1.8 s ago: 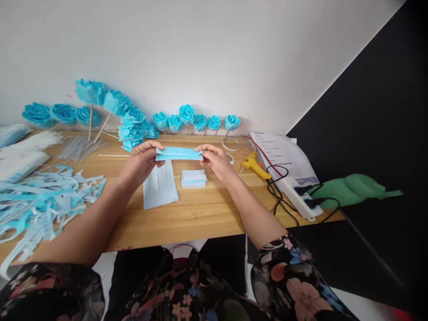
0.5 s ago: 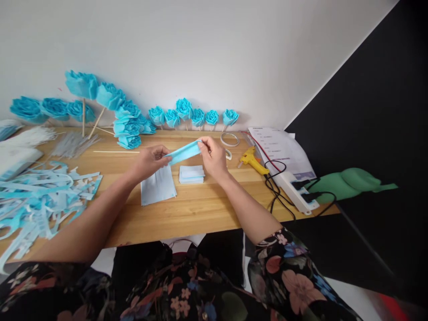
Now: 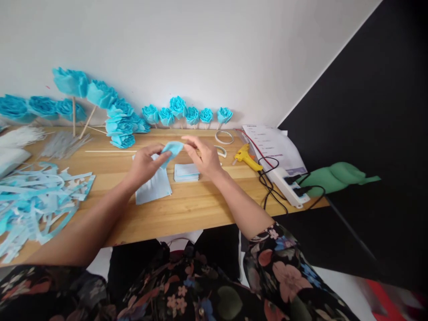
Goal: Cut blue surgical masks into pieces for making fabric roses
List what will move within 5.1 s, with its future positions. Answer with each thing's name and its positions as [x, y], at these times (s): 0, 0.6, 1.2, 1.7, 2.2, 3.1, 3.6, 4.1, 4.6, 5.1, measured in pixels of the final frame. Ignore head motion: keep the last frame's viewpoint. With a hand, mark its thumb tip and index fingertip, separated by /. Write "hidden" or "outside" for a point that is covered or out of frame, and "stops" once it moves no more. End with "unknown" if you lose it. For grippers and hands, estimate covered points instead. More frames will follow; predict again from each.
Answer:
blue surgical mask piece: [172, 151] [142, 132] [140, 132] [129, 133] [125, 133] [134, 135] [138, 133] [141, 126] [137, 123] [132, 122]
white-handled scissors: [220, 152] [207, 153] [193, 147] [174, 164] [164, 176] [158, 171] [165, 170] [173, 166] [166, 161] [159, 161]
left hand: [173, 152]/[170, 159] [142, 129]/[143, 136] [139, 124]/[140, 135] [125, 119]/[129, 139] [123, 123]/[128, 140] [133, 126]/[140, 141] [137, 129]/[139, 136] [141, 115]/[144, 131] [136, 116]/[142, 134] [128, 113]/[138, 132]
right hand: [186, 145]/[180, 141] [210, 157]/[204, 148] [202, 130]/[181, 144] [182, 154]/[164, 168] [169, 168]/[153, 180] [154, 173]/[149, 169] [158, 171]/[154, 169] [162, 174]/[164, 163] [173, 155]/[156, 164] [162, 154]/[151, 164]

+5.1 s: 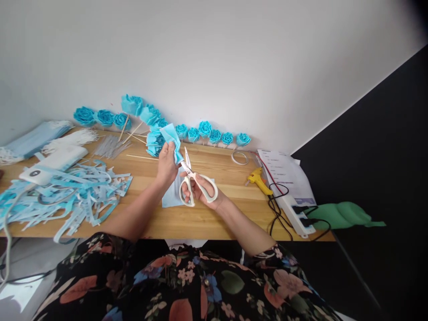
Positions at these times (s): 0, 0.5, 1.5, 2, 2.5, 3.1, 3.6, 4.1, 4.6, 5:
blue surgical mask piece: [173, 143] [174, 144] [177, 141] [168, 138] [193, 158] [207, 161] [208, 163] [210, 164] [201, 173] [192, 156]
white-handled scissors: [192, 178] [196, 177] [198, 176] [196, 176] [221, 175] [225, 181] stops
left hand: [173, 137]/[174, 150] [176, 140]/[177, 149] [167, 132]/[176, 135] [172, 138]/[168, 136] [197, 157]/[197, 153] [203, 164]/[198, 169] [204, 169]/[197, 171] [205, 172]/[200, 174] [205, 164]/[201, 167] [190, 149]/[191, 149]
right hand: [195, 173]/[182, 178] [197, 174]/[185, 176] [193, 174]/[187, 172] [190, 180]/[187, 170] [225, 171]/[225, 165] [222, 146]/[220, 156] [224, 151]/[220, 157] [225, 150]/[221, 157] [204, 161]/[202, 157] [192, 171]/[191, 160]

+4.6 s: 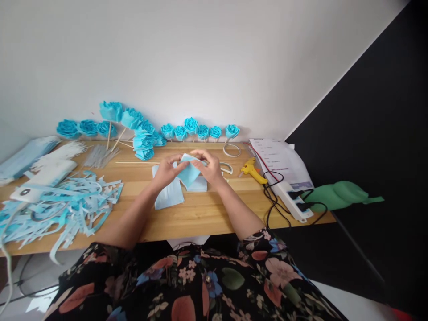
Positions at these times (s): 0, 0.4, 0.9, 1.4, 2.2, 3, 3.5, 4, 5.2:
blue surgical mask piece: [189, 171] [179, 155] [176, 159] [188, 174] [200, 164] [195, 157] [196, 156] [193, 167] [193, 154]
left hand: [191, 162]/[189, 165] [174, 148]/[176, 149] [171, 149]/[170, 155] [191, 162]/[187, 168] [194, 167]/[184, 174] [183, 156]/[181, 158] [185, 156]/[184, 153] [194, 170]/[193, 168] [185, 158]/[183, 161]
right hand: [190, 159]/[188, 155] [181, 171]/[180, 159] [176, 176]/[175, 165] [191, 156]/[192, 162] [210, 145]/[209, 153] [212, 145]/[209, 150] [212, 145]/[209, 151] [201, 153]/[199, 157] [209, 145]/[207, 152]

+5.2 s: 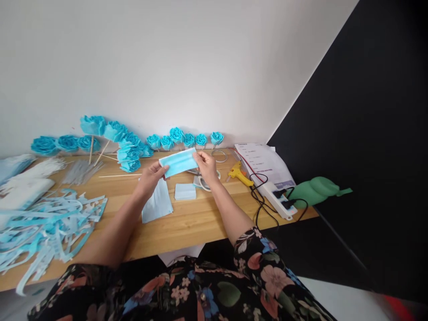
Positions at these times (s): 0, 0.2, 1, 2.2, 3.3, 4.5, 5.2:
blue surgical mask piece: [179, 162] [180, 162] [179, 163] [179, 163] [175, 158] [175, 166] [177, 172]
left hand: [171, 167]/[169, 170] [170, 166]/[168, 169] [172, 169]/[168, 168] [170, 165]/[167, 170] [179, 155]/[175, 156] [174, 171]/[170, 173] [168, 177]/[163, 181]
right hand: [194, 153]/[193, 160] [194, 154]/[192, 159] [194, 155]/[194, 161] [195, 155]/[195, 161] [175, 170]/[176, 156] [184, 151]/[185, 158] [189, 160]/[190, 165]

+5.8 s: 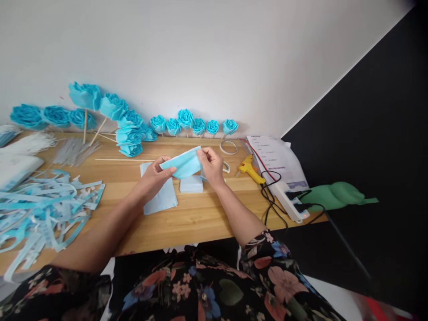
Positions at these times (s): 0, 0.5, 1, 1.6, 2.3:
left hand: [177, 168]/[172, 164] [177, 168]/[171, 176] [176, 166]/[171, 176] [175, 164]/[172, 169] [173, 164]/[171, 156]
right hand: [198, 150]/[198, 157] [191, 155]/[192, 161] [190, 156]/[191, 160] [195, 152]/[203, 165] [194, 154]/[198, 165]

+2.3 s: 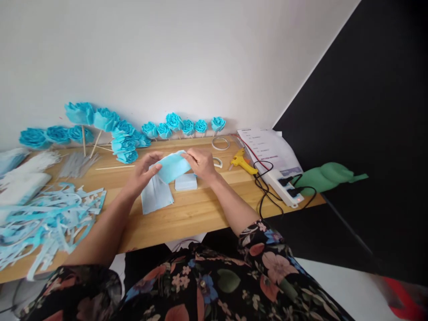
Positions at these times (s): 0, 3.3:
blue surgical mask piece: [173, 166] [136, 124]
white-handled scissors: [216, 163] [168, 170]
left hand: [164, 164]/[163, 158] [123, 113]/[136, 123]
right hand: [182, 153]/[188, 163] [165, 172]/[159, 172]

